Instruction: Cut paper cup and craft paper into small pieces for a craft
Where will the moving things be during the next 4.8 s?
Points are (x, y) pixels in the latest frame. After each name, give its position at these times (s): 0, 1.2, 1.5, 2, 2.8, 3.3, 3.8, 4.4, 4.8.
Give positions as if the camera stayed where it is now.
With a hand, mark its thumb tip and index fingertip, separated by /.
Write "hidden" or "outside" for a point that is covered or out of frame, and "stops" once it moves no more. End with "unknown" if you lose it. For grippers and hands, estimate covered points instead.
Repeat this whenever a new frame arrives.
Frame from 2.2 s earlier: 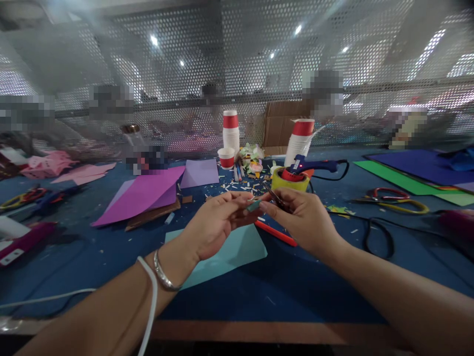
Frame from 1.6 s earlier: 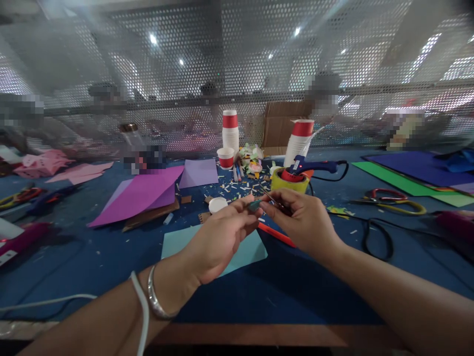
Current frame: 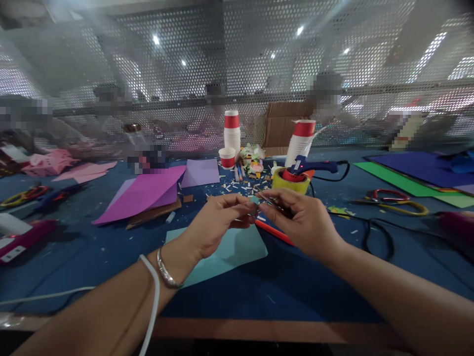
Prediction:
left hand: (259, 205)/(256, 212) (268, 208)/(267, 211) (264, 209)/(259, 208) (255, 197)/(250, 203) (261, 203)/(253, 209) stops
right hand: (261, 207)/(257, 200) (261, 203)/(261, 203) (261, 204)/(262, 206) (259, 198)/(259, 207) (256, 203)/(260, 213) (254, 203)/(261, 213) (255, 203)/(263, 213) (256, 202)/(262, 214) (256, 203)/(268, 218)

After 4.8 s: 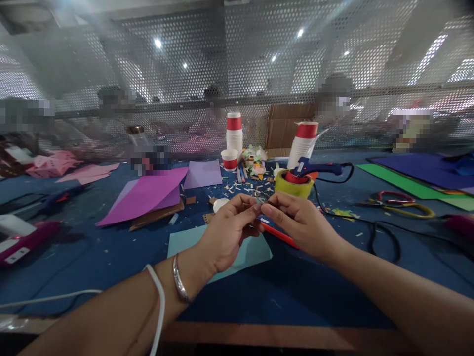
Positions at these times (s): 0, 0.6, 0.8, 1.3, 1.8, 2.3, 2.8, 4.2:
left hand: (268, 204)/(256, 210) (264, 204)/(255, 209) (261, 202)/(255, 208) (260, 201)/(254, 206) (261, 202)/(254, 207) (261, 203)/(254, 209) (255, 200)/(251, 206) (266, 214)/(253, 216)
right hand: (261, 205)/(273, 220) (260, 205)/(271, 220) (258, 205)/(267, 217) (262, 201)/(275, 220) (263, 203)/(278, 222) (262, 203)/(273, 221) (262, 203)/(271, 218) (264, 217)/(257, 216)

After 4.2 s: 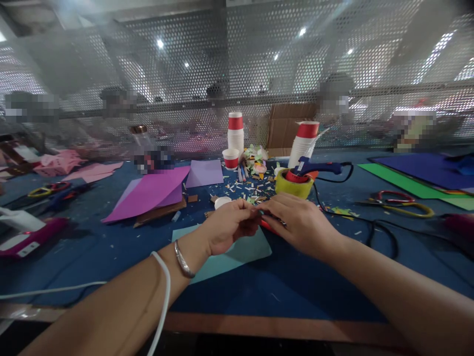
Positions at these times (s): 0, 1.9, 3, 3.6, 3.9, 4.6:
small light blue paper piece: (256, 208) (249, 197) (256, 200) (255, 203) (260, 204) (263, 211)
scissors with yellow and red handles: (393, 204) (376, 209) (274, 199) (278, 200) (277, 198) (269, 192)
small dark metal snips: (273, 217) (286, 215) hidden hidden hidden hidden
left hand: (265, 211)/(253, 213) (248, 198)/(247, 203) (255, 199)/(254, 203) (259, 202)/(258, 207) (258, 201)/(256, 207) (266, 212)/(262, 219)
right hand: (264, 214)/(257, 214) (367, 213)/(362, 205) (265, 228)/(267, 216) (266, 223)/(276, 223) (264, 220)/(280, 225) (265, 216)/(266, 215)

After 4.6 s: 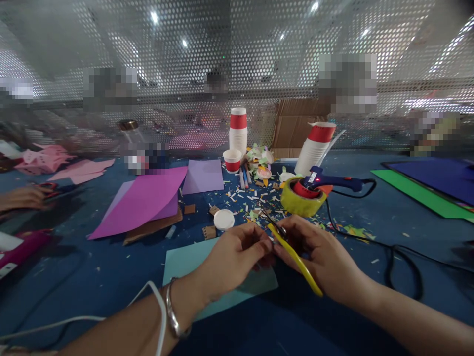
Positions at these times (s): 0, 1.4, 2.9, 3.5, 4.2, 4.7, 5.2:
small light blue paper piece: (271, 240) (267, 231) (263, 226) (271, 234) (263, 228) (262, 234) (281, 251)
scissors with yellow and red handles: (290, 249) (298, 258) (301, 249) (303, 264) (301, 244) (309, 238) (303, 253)
left hand: (275, 243)/(270, 251) (258, 230)/(243, 243) (263, 225)/(236, 227) (270, 234)/(243, 244) (263, 226)/(243, 229) (265, 230)/(249, 228) (284, 258)/(266, 243)
right hand: (273, 246)/(274, 243) (275, 259)/(276, 242) (277, 243)/(295, 249) (275, 260)/(284, 245) (289, 241)/(290, 233) (305, 236)/(300, 226) (281, 261)/(282, 237)

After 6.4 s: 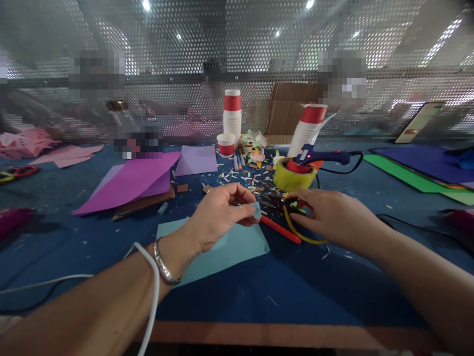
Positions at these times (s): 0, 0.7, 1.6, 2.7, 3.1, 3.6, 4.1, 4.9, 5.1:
small light blue paper piece: (256, 211) (269, 220) (272, 214) (269, 215) (269, 214) (267, 216) (271, 226) (281, 226) (288, 230)
scissors with yellow and red handles: (296, 215) hidden (294, 203) stops
left hand: (260, 208)/(253, 203) (271, 219)/(261, 212) (270, 220)/(268, 213) (261, 218)/(254, 221) (271, 217)/(257, 209) (262, 216)/(264, 225) (272, 228)/(267, 239) (287, 234)/(278, 252) (292, 230)/(282, 248)
right hand: (296, 210)/(290, 198) (281, 225)/(274, 232) (281, 217)/(278, 221) (273, 214)/(275, 221) (275, 216)/(274, 222) (270, 217)/(270, 223) (270, 228)/(277, 241) unknown

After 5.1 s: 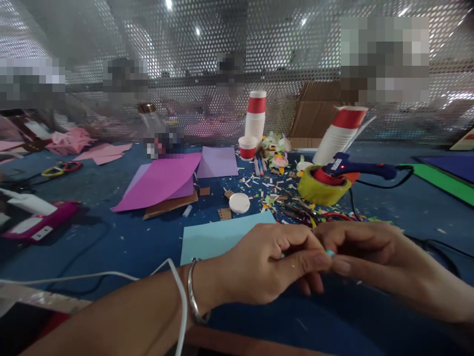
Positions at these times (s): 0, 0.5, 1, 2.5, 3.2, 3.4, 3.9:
small light blue paper piece: (330, 254) (300, 224) (302, 224) (300, 227) (298, 228) (298, 222) (287, 213)
left hand: (338, 257)/(323, 273) (309, 221)/(294, 227) (306, 217)/(295, 221) (309, 219)/(293, 227) (311, 232)/(294, 230) (308, 229)/(290, 227) (255, 176)/(252, 185)
right hand: (320, 252)/(328, 268) (307, 230)/(305, 234) (310, 232)/(303, 226) (307, 228)/(300, 228) (301, 228)/(299, 238) (303, 222)/(302, 235) (294, 209)/(297, 220)

